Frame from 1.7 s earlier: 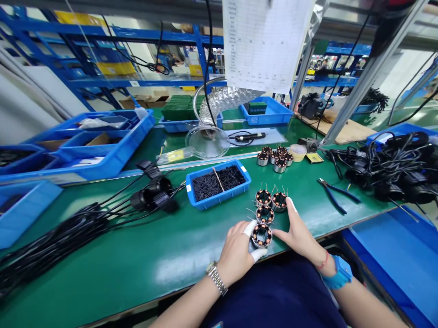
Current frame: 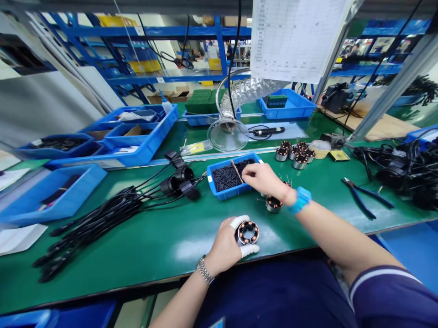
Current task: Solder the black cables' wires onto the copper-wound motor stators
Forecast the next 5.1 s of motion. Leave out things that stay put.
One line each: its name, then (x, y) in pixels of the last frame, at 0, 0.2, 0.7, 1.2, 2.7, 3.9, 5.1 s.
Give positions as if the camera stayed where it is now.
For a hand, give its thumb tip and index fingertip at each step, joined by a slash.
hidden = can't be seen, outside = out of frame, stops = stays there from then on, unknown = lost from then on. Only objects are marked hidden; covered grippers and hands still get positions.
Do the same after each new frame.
left hand: (257, 248)/(248, 219) (260, 250)/(251, 221) (260, 249)/(250, 221) (261, 249)/(251, 223) (236, 224)/(237, 221) (230, 236)/(232, 234) (233, 252)/(237, 245)
right hand: (248, 179)/(246, 182) (264, 219)/(263, 224) (263, 224)/(262, 226) (260, 228)/(259, 233) (247, 249)/(247, 225) (244, 251)/(248, 228) (244, 246)/(250, 230)

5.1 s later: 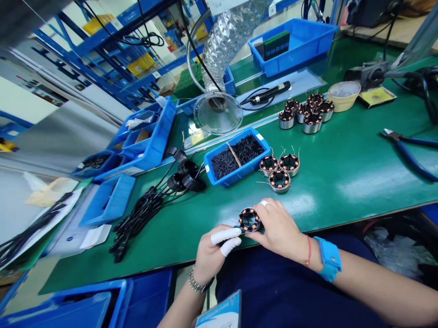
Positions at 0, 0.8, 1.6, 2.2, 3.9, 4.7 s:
copper-wound motor stator: (250, 221) (250, 223) (250, 223) (250, 223) hidden (291, 127)
left hand: (236, 240)/(240, 233) (217, 226)/(217, 218) (220, 223)/(229, 217) (218, 223)/(229, 217) (239, 232)/(243, 223) (247, 232)/(246, 216)

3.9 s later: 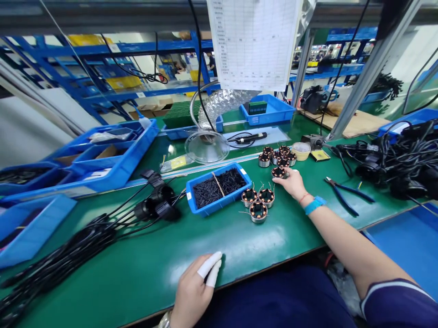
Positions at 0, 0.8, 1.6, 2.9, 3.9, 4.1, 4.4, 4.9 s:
copper-wound motor stator: (258, 212) (256, 215) (226, 252) (224, 255) stops
small black insulating sleeve: hidden hidden hidden (232, 246) (233, 256) hidden hidden hidden
left hand: (216, 267)/(221, 255) (224, 265)/(225, 247) (227, 267)/(218, 230) (234, 267)/(219, 246) (234, 265)/(220, 243) (221, 270)/(212, 240) (205, 255)/(209, 251) (204, 247)/(207, 247)

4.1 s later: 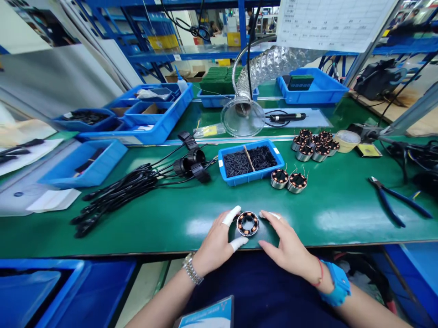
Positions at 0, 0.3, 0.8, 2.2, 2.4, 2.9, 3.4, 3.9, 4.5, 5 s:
left hand: (246, 236)/(240, 209) (235, 220)/(237, 217) (235, 213)/(237, 213) (225, 219)/(222, 222) (231, 220)/(227, 229) (232, 226)/(230, 222) (228, 221)/(227, 220) (236, 235)/(238, 232) (239, 239)/(246, 236) (213, 223)/(213, 213)
right hand: (264, 241)/(262, 213) (246, 244)/(247, 213) (244, 241)/(247, 215) (243, 240)/(250, 222) (244, 240)/(250, 222) (243, 240)/(250, 222) (243, 238)/(250, 222) (243, 236)/(250, 221) (243, 237)/(251, 222) (250, 250)/(255, 215)

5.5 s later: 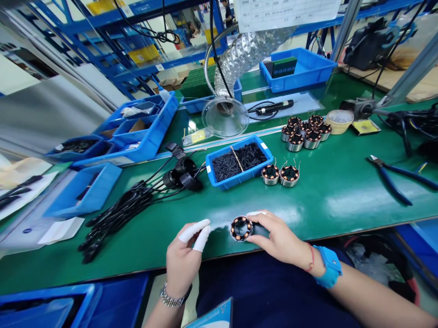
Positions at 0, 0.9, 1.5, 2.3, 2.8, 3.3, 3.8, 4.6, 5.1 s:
copper-wound motor stator: (241, 229) (271, 220) (333, 142) (329, 142) stops
copper-wound motor stator: (289, 176) (289, 176) (289, 176) (285, 200) (254, 225) stops
small black insulating sleeve: hidden hidden hidden hidden hidden hidden (266, 213) (263, 216) (264, 222)
left hand: (207, 231)/(207, 223) (221, 231)/(220, 224) (224, 231)/(224, 224) (234, 238)/(234, 221) (258, 239)/(253, 206) stops
right hand: (249, 240)/(244, 221) (272, 236)/(274, 206) (326, 147)/(336, 136) (288, 210)/(282, 187) (249, 155)/(249, 157) (251, 154)/(250, 157) (269, 210)/(270, 210) (263, 215)/(265, 221) (270, 225)/(260, 221)

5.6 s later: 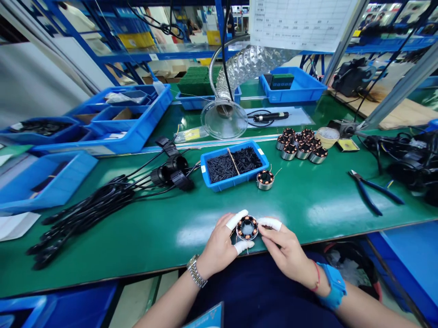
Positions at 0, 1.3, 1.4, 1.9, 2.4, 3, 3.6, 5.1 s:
copper-wound motor stator: (247, 229) (244, 230) (244, 229) (243, 230) (244, 230) (243, 231) (243, 231) (257, 230)
left hand: (252, 242)/(248, 212) (220, 232)/(226, 223) (227, 237)/(232, 227) (220, 232)/(222, 230) (203, 222)/(202, 221) (232, 229)/(229, 236) (226, 248)/(234, 236) (219, 236)/(220, 232)
right hand: (266, 239)/(256, 226) (239, 246)/(244, 225) (239, 246)/(244, 225) (239, 246)/(246, 227) (240, 246)/(248, 227) (240, 242)/(247, 227) (239, 243)/(248, 227) (253, 242)/(260, 225)

